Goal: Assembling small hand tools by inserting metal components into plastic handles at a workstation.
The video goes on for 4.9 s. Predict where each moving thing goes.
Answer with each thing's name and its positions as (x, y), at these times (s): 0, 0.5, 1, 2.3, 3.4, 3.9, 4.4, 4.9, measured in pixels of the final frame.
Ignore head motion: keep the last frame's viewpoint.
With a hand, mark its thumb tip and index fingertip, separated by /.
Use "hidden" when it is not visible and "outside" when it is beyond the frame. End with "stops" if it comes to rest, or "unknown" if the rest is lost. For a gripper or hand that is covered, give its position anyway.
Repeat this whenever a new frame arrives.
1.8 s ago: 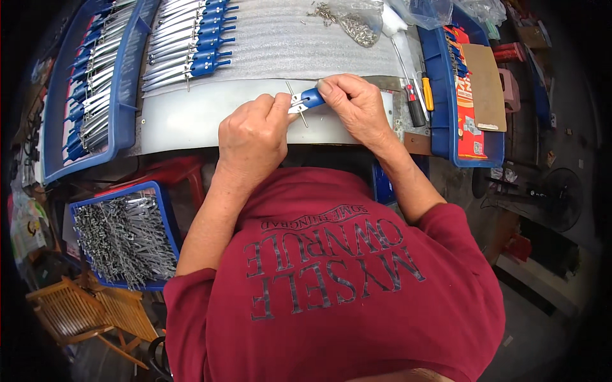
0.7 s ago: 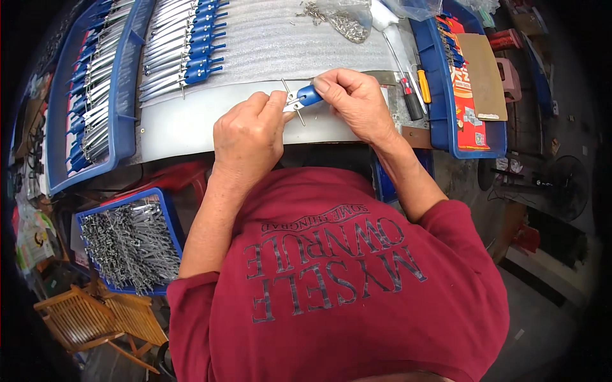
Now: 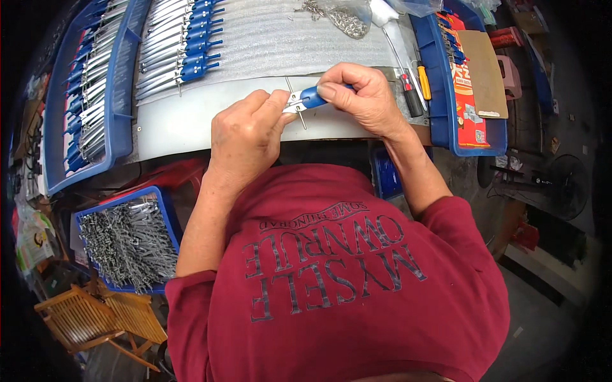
right hand: (318, 90)/(318, 92) (326, 82)/(322, 94) (325, 75)/(323, 89) (325, 78)/(317, 84) (325, 96)/(326, 94) stops

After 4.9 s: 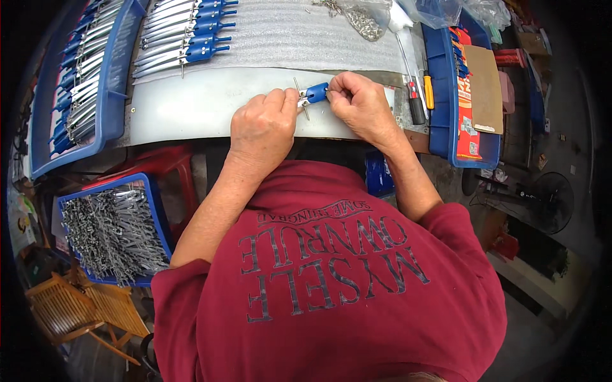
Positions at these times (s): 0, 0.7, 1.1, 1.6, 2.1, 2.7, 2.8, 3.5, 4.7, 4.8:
right hand: (333, 93)/(335, 90) (334, 93)/(337, 96) (334, 94)/(337, 95) (335, 90)/(338, 93) (336, 91)/(338, 93) (336, 96)/(340, 99) (336, 97)/(340, 99) (335, 91)/(340, 93) (334, 78)/(338, 79) (334, 78)/(338, 79)

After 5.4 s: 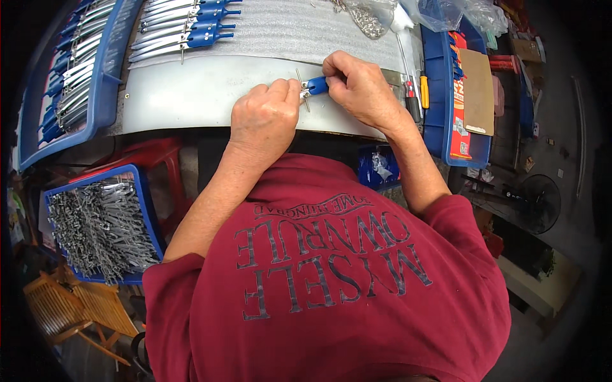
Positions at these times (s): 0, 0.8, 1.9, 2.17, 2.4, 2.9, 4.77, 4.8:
left hand: (296, 98)/(289, 98) (297, 102)/(295, 88) (295, 104)/(295, 89) (299, 109)/(298, 93) (301, 104)/(300, 90) (302, 106)/(304, 88) (298, 105)/(294, 92) (298, 104)/(295, 92)
right hand: (332, 77)/(332, 72) (336, 79)/(335, 74) (329, 80)/(328, 85) (334, 86)/(333, 93) (335, 81)/(332, 86) (336, 79)/(333, 84) (336, 92)/(338, 87) (335, 92)/(336, 87)

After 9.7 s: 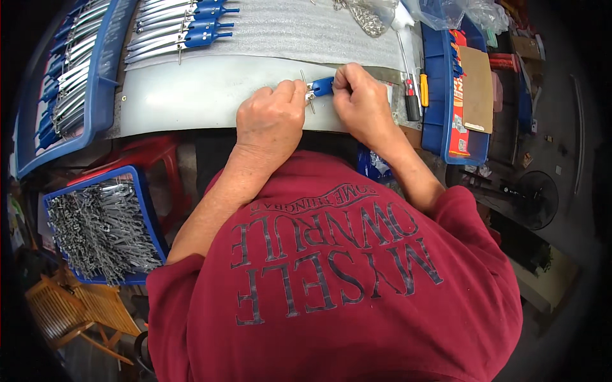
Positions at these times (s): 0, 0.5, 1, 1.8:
right hand: (339, 85)/(341, 81) (337, 88)/(342, 85) (347, 80)/(350, 68) (332, 93)/(330, 97)

